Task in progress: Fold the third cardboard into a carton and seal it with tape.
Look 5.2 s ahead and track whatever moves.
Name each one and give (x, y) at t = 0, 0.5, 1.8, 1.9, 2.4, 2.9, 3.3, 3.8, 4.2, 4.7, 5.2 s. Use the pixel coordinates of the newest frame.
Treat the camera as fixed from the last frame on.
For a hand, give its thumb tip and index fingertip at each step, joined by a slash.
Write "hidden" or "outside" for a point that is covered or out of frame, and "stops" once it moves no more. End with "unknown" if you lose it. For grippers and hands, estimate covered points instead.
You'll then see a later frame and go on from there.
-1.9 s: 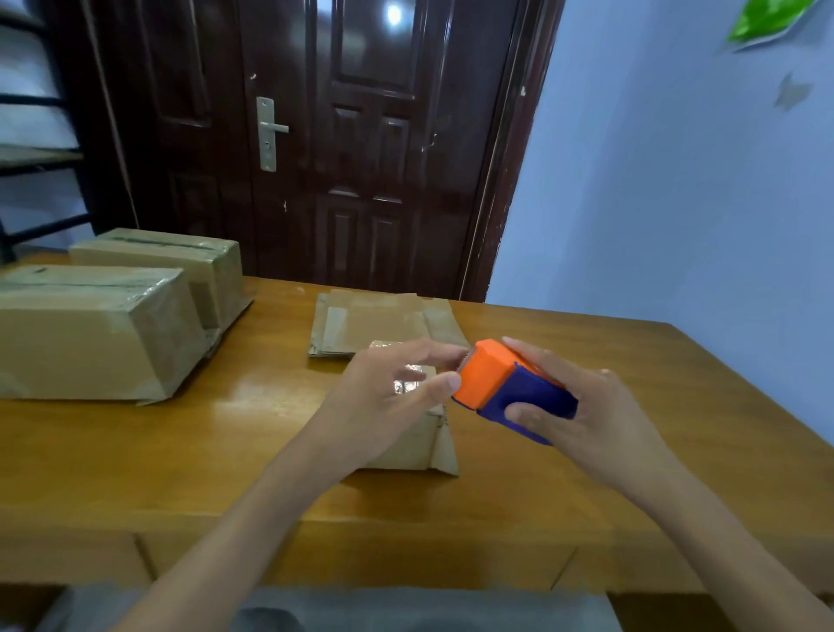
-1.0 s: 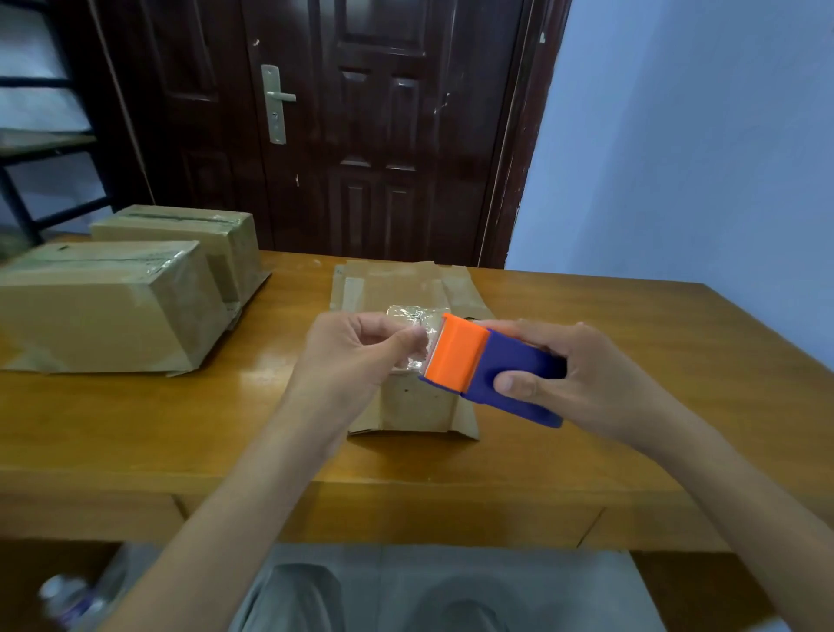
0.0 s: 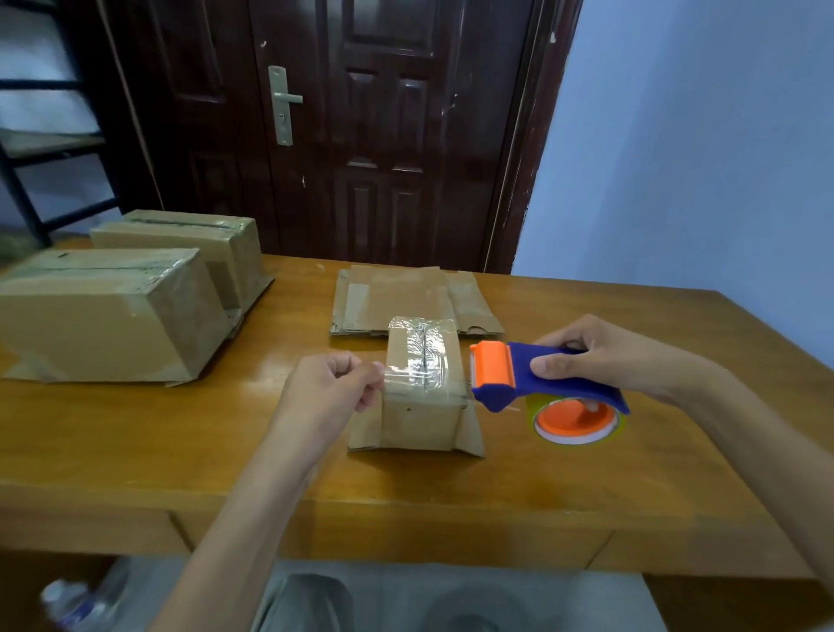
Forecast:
orange and blue tape dispenser: (547, 384) (531, 408) (538, 409) (543, 412) (559, 413) (514, 381) (518, 387) (550, 394) stops
small taped cardboard carton: (422, 387) (422, 387) (439, 393) (438, 394) (441, 392) (439, 394) (435, 392) (437, 392) (433, 411) (442, 410) (443, 405)
left hand: (374, 362)/(379, 389) (385, 382)/(379, 407) (431, 414)/(445, 374) (434, 417)/(446, 377) (431, 414)/(441, 376) (440, 414)/(444, 376) (439, 412)/(442, 376) (432, 406)/(441, 376) (400, 379)/(433, 365) (404, 404)/(422, 379) (410, 404)/(420, 386)
right hand: (523, 355)/(523, 376) (518, 380)/(498, 390) (524, 382)/(509, 387) (530, 381)/(514, 390) (536, 392)/(532, 398) (494, 387)/(520, 356) (512, 398)/(538, 359) (438, 413)/(468, 374) (471, 386)/(453, 353) (482, 398)/(455, 365) (477, 402)/(462, 362)

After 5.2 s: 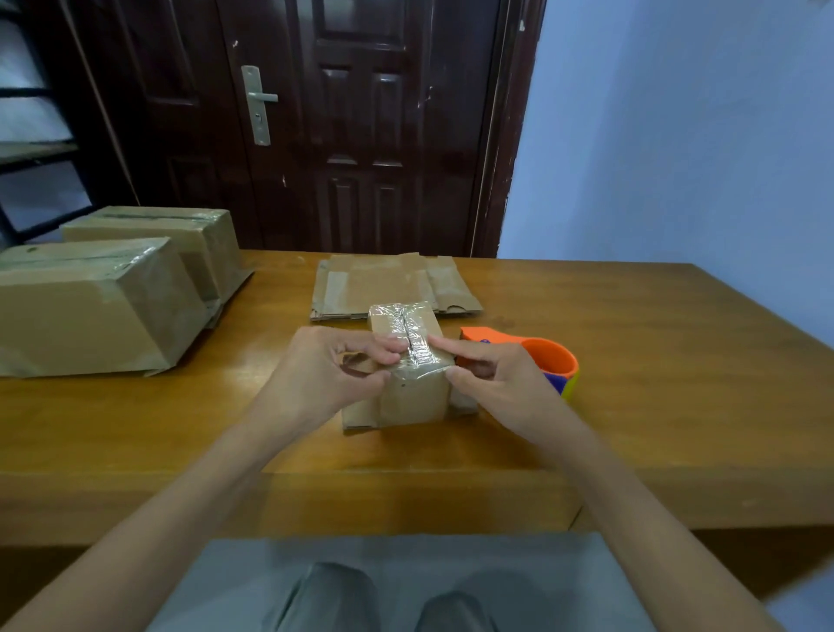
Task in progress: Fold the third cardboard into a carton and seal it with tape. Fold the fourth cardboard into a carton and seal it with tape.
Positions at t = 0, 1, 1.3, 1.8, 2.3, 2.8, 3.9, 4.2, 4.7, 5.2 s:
small taped cardboard carton: (409, 365) (409, 364) (410, 366) (404, 357) (332, 335) (92, 384) (80, 380) (72, 380) stops
foldable brown cardboard carton: (386, 281) (386, 281) (386, 281) (386, 281) (386, 281) (386, 281) (386, 281) (386, 281) (383, 282) (369, 252)
left hand: (385, 376)/(394, 357) (409, 373)/(398, 347) (400, 370)/(403, 348) (378, 360)/(386, 351) (260, 289)/(258, 323) outside (76, 364)/outside (291, 334)/(265, 279) (343, 343)/(323, 307) (311, 326)/(296, 311)
right hand: (451, 370)/(435, 332) (425, 369)/(434, 332) (451, 364)/(438, 334) (459, 333)/(460, 298) (353, 349)/(354, 294) (126, 289)/(122, 284) (139, 370)/(185, 283) (314, 332)/(327, 295) (380, 320)/(392, 286) (396, 269)/(399, 261)

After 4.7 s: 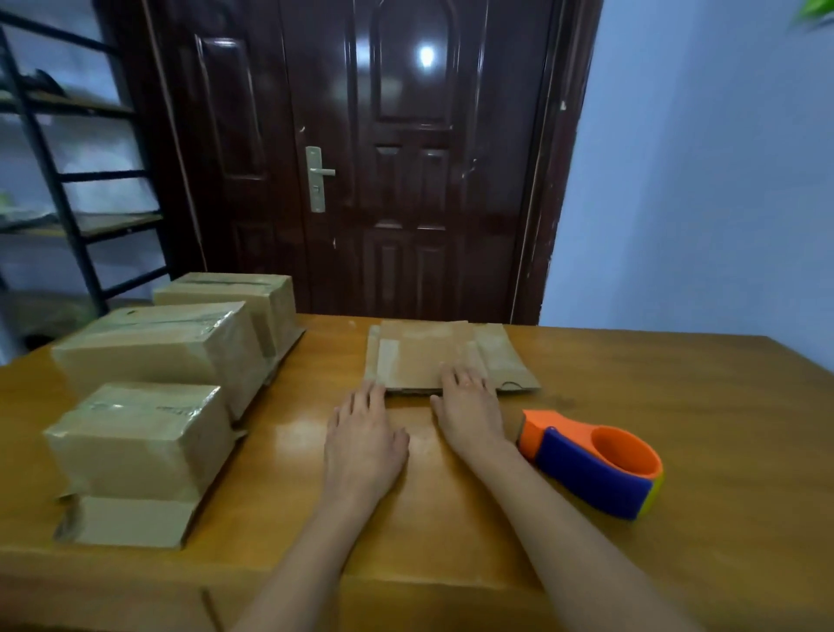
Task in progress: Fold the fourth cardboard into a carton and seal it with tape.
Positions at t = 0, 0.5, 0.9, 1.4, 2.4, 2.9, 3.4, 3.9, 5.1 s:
foldable brown cardboard carton: (437, 353) (427, 327) (411, 351) (394, 371) (402, 390) (419, 389) (421, 407) (426, 439) (431, 449)
left hand: (398, 419)/(379, 379) (368, 401)/(353, 384) (355, 380)/(320, 359) (365, 382)/(336, 382) (346, 391)/(366, 405) (310, 369)/(321, 398) (351, 413)/(364, 366) (364, 430)/(373, 386) (379, 405)/(383, 372)
right hand: (434, 393)/(447, 358) (457, 347)/(459, 337) (496, 357)/(479, 362) (462, 356)/(473, 336) (464, 361)/(449, 362) (462, 364)/(447, 403) (510, 363)/(470, 447) (445, 359)/(449, 295) (467, 362)/(464, 333)

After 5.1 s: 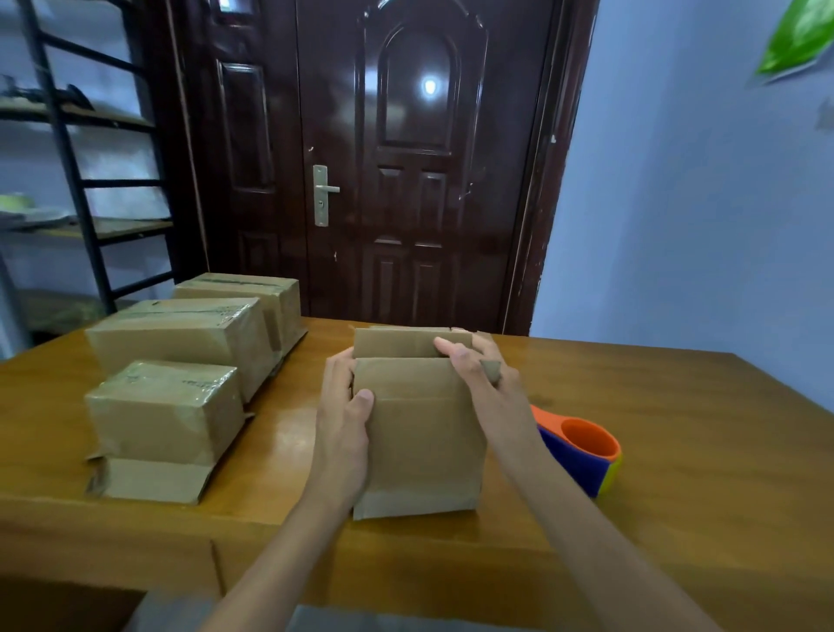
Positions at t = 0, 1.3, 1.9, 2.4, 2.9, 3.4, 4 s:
orange and blue tape dispenser: (576, 448) (576, 448) (576, 448) (576, 448) (576, 448) (576, 448) (537, 390)
foldable brown cardboard carton: (420, 422) (413, 431) (390, 402) (390, 435) (394, 439) (397, 438) (391, 434)
left hand: (378, 375)/(382, 353) (368, 383)/(379, 382) (414, 337)/(413, 324) (471, 432)/(466, 411) (438, 472)/(480, 430) (441, 470)/(475, 437) (439, 462)/(474, 428)
right hand: (451, 344)/(451, 327) (460, 376)/(437, 380) (457, 373)/(446, 351) (453, 428)/(449, 421) (429, 452)/(442, 405) (484, 433)/(495, 398) (549, 381)/(540, 364)

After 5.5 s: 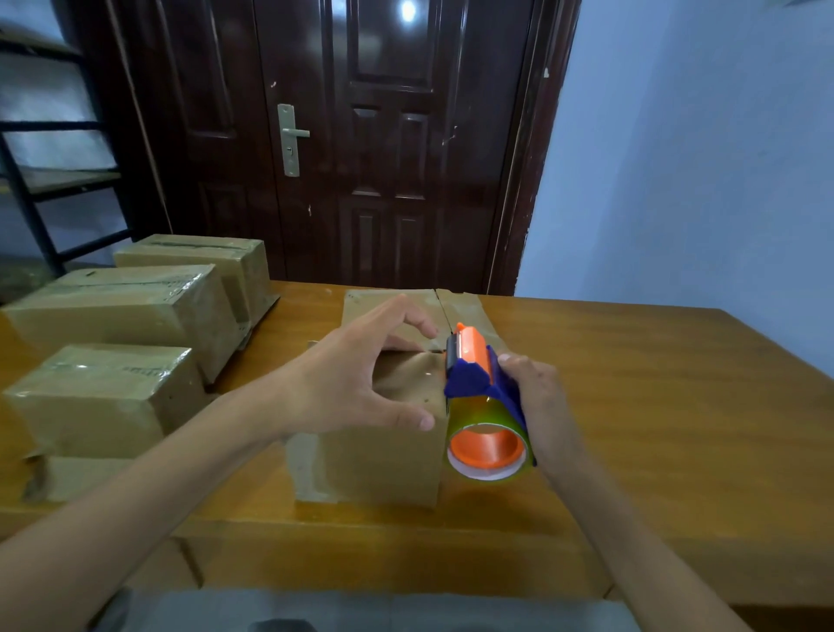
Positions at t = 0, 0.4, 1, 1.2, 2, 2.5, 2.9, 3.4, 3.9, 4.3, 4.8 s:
orange and blue tape dispenser: hidden (483, 426) (496, 408) (506, 393) (485, 401) (486, 412) (484, 411) (484, 410) (500, 428) (509, 434) (502, 433)
left hand: (443, 421)/(443, 331) (445, 423)/(448, 335) (434, 426)/(439, 345) (436, 424)/(447, 348) (439, 420)/(442, 353) (434, 418)/(430, 392) (436, 406)/(435, 381) (436, 424)/(431, 385) (435, 422)/(436, 390) (435, 420)/(434, 388) (439, 417)/(439, 381)

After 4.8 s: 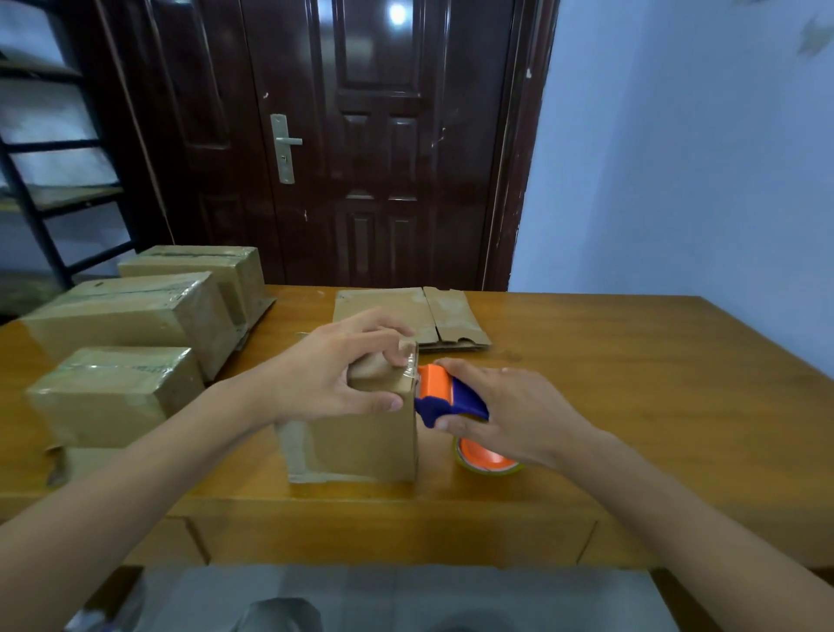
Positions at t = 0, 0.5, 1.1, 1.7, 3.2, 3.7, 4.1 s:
orange and blue tape dispenser: (467, 412) (485, 301) (426, 325) (475, 319) (430, 186) (471, 313) (482, 367)
foldable brown cardboard carton: (351, 412) (403, 356) (392, 393) (394, 391) (325, 375) (352, 403) (354, 400)
left hand: (408, 399)/(410, 367) (412, 327)/(381, 283) (351, 367)/(352, 336) (348, 374)/(346, 346) (394, 374)/(400, 329) (410, 408)/(411, 331) (426, 397)/(423, 290)
right hand: (436, 423)/(438, 362) (449, 304)/(436, 232) (372, 346)/(360, 303) (439, 339)/(411, 300) (390, 151)/(375, 126) (449, 296)/(438, 263) (464, 353)/(455, 318)

